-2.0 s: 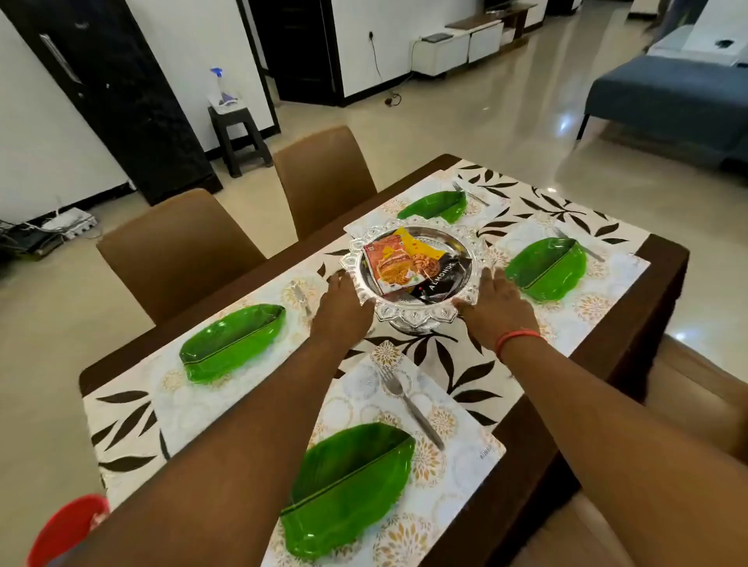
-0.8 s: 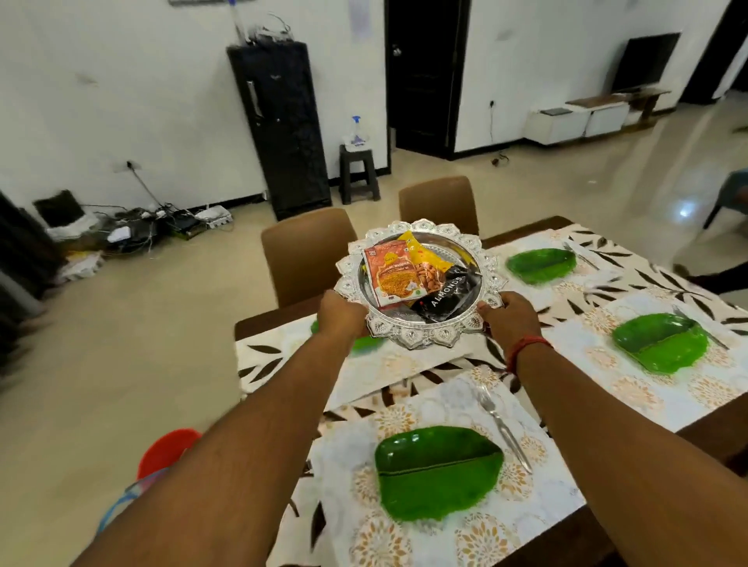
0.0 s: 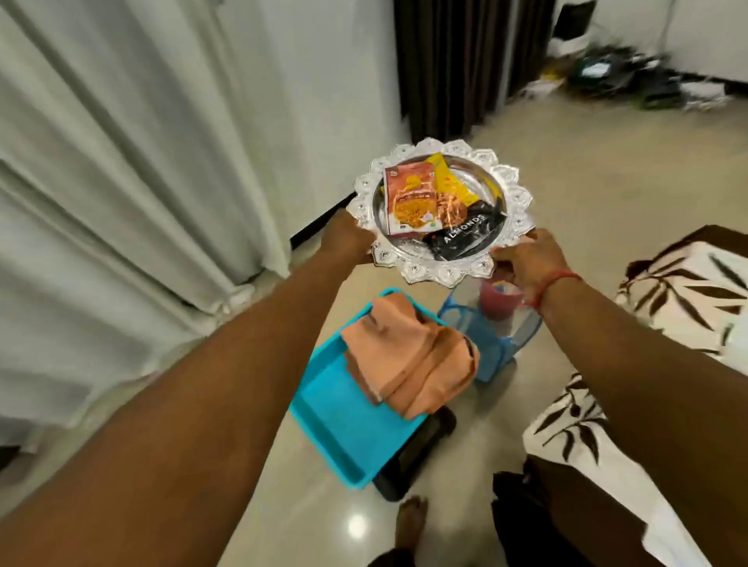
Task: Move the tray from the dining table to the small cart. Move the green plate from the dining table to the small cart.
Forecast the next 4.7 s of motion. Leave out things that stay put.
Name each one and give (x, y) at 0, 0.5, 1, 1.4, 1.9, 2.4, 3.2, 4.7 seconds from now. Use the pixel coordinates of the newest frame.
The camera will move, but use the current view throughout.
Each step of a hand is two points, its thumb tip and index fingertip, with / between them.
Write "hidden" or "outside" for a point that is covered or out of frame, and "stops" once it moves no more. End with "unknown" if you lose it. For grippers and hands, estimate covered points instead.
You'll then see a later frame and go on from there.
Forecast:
ornate silver tray with snack packets: (442, 209) (324, 346) (318, 391) (324, 403) (331, 408) (327, 409) hidden hidden
left hand: (375, 239)/(369, 229) (275, 385)/(267, 378) (272, 431)/(258, 423) (278, 442)/(265, 436) (284, 449)/(274, 441) (285, 421)/(275, 404) (710, 341)/(710, 276) outside
right hand: (489, 254)/(507, 235) (374, 371)/(384, 359) (360, 419)/(373, 406) (367, 432)/(379, 415) (375, 439)/(386, 419) (374, 416)/(396, 404) outside outside

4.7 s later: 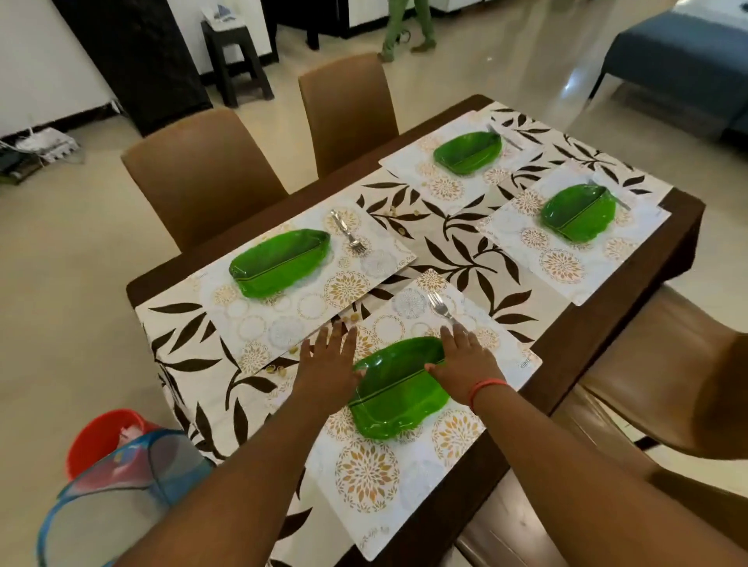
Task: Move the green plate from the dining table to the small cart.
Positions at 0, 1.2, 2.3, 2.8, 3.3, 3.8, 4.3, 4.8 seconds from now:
green leaf-shaped plate: (397, 386) (418, 370) outside outside outside outside outside outside
left hand: (363, 367)/(350, 326) (368, 357)/(364, 349) (636, 393)/(641, 388) outside outside outside outside outside
right hand: (426, 361)/(445, 324) (472, 343)/(465, 318) outside outside outside outside outside outside

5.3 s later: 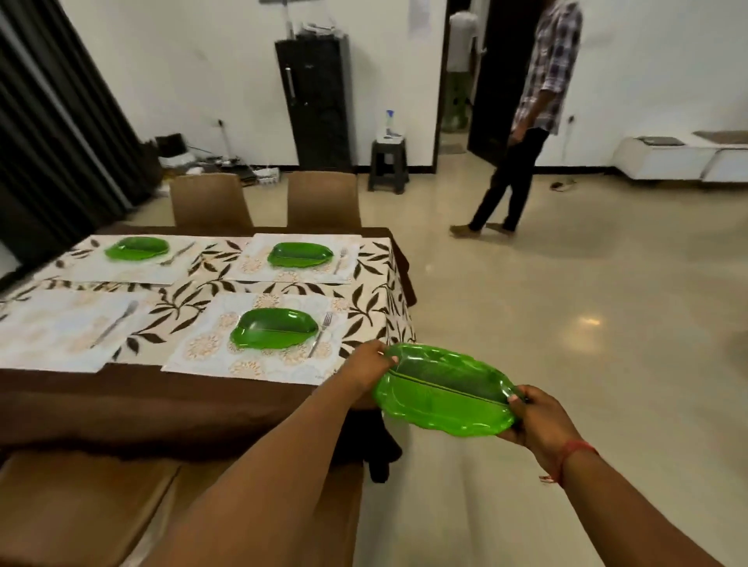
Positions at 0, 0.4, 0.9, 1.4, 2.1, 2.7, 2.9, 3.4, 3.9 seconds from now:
green leaf-shaped plate: (446, 390) (374, 327) (308, 319) (272, 325) (271, 322) (272, 318) (276, 307) (303, 269) (322, 241)
green leaf-shaped plate: (273, 329) (273, 329) (273, 329) (273, 329) (273, 328) (273, 328) (277, 317) (302, 279) (320, 251)
left hand: (396, 363)/(393, 361) (322, 328)/(319, 325) (261, 308)/(258, 311) (259, 333)/(255, 341) (270, 335)/(268, 334) (276, 339)/(264, 337) (278, 330)/(266, 327) (303, 285)/(294, 282) (326, 252)/(318, 247)
right hand: (511, 402)/(500, 402) (422, 332)/(415, 328) (337, 307)/(329, 303) (296, 312)/(290, 312) (292, 307)/(288, 305) (297, 304)/(286, 306) (302, 296)/(290, 293) (330, 261)/(318, 261) (341, 235)/(329, 236)

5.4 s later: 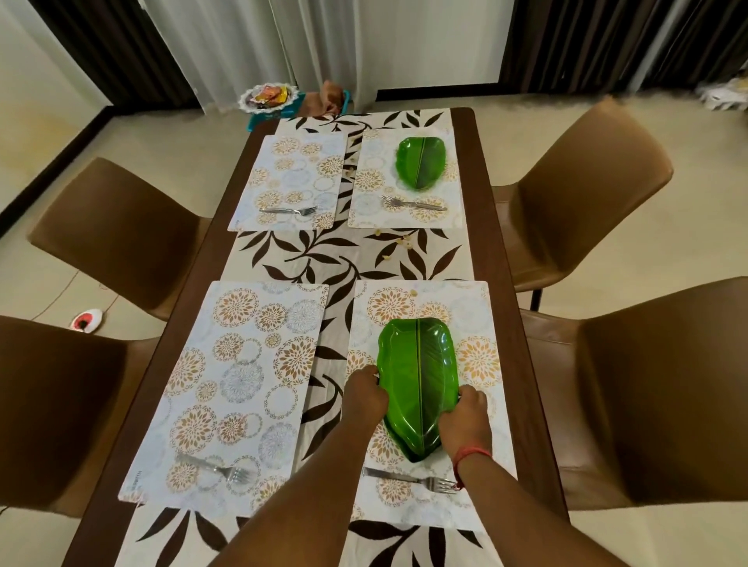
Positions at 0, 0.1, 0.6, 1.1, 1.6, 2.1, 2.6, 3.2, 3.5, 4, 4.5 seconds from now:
green leaf-shaped plate: (417, 385) (419, 384) (419, 388) (430, 382) (489, 390) (620, 480) outside outside outside outside outside
green leaf-shaped plate: hidden hidden (419, 391) (429, 387) (485, 392) hidden hidden hidden hidden hidden hidden
left hand: (377, 390)/(383, 384) (379, 388)/(384, 380) (384, 391)/(384, 384) (392, 392)/(395, 387) (450, 403)/(451, 387) (567, 485)/(572, 463) outside outside outside outside outside
right hand: (451, 417)/(453, 398) (452, 416)/(456, 399) (450, 410)/(455, 399) (465, 407)/(460, 395) (530, 424)/(522, 411) (671, 533)/(665, 514) outside outside outside outside outside

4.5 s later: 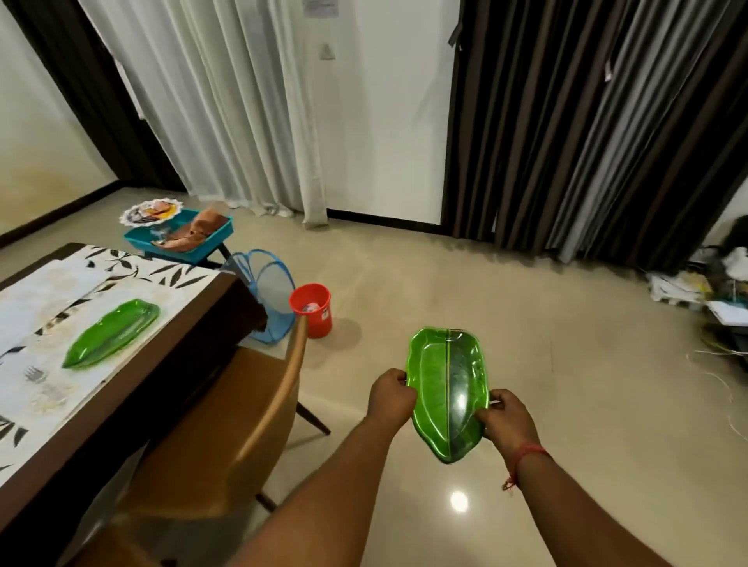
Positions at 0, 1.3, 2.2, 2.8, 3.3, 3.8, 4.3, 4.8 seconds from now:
green leaf-shaped plate: (448, 392) (246, 239) (160, 276) (124, 307) (121, 314) (121, 315) (118, 312) (143, 251)
green leaf-shaped plate: (111, 333) (111, 333) (111, 333) hidden hidden (129, 325) (126, 321) (149, 259)
left hand: (409, 394)/(416, 385) (221, 241)/(222, 244) (123, 281)/(109, 283) (108, 324)/(112, 334) (115, 336)/(114, 341) (117, 337)/(105, 343) (109, 329)/(109, 334) (125, 258)/(133, 260)
right hand: (475, 419)/(476, 403) (256, 224)/(255, 221) (156, 263)/(151, 264) (137, 290)/(139, 288) (139, 296)/(139, 293) (141, 294)/(137, 291) (142, 290)/(132, 294) (169, 241)/(170, 239)

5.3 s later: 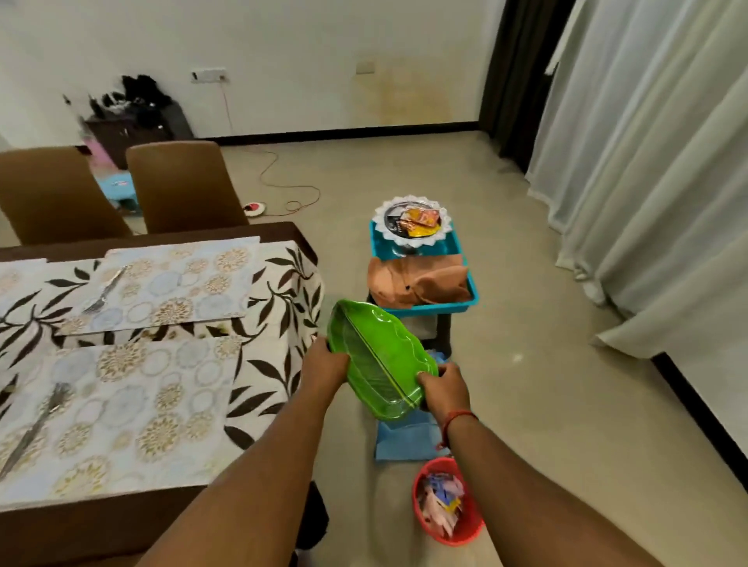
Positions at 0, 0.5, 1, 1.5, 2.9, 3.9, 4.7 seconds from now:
green leaf-shaped plate: (381, 358) (508, 358) (580, 316) (642, 262) (429, 172) (420, 201) (417, 208)
left hand: (351, 356)/(350, 354) (472, 359)/(471, 346) (544, 317)/(537, 302) (617, 268)/(601, 259) (433, 185)/(425, 194) (436, 208)/(434, 218) (436, 217)/(436, 222)
right hand: (417, 376)/(427, 374) (548, 379)/(557, 378) (619, 332)/(623, 323) (674, 266)/(676, 260) (442, 159)/(428, 153) (408, 189)/(399, 195) (400, 196)/(393, 201)

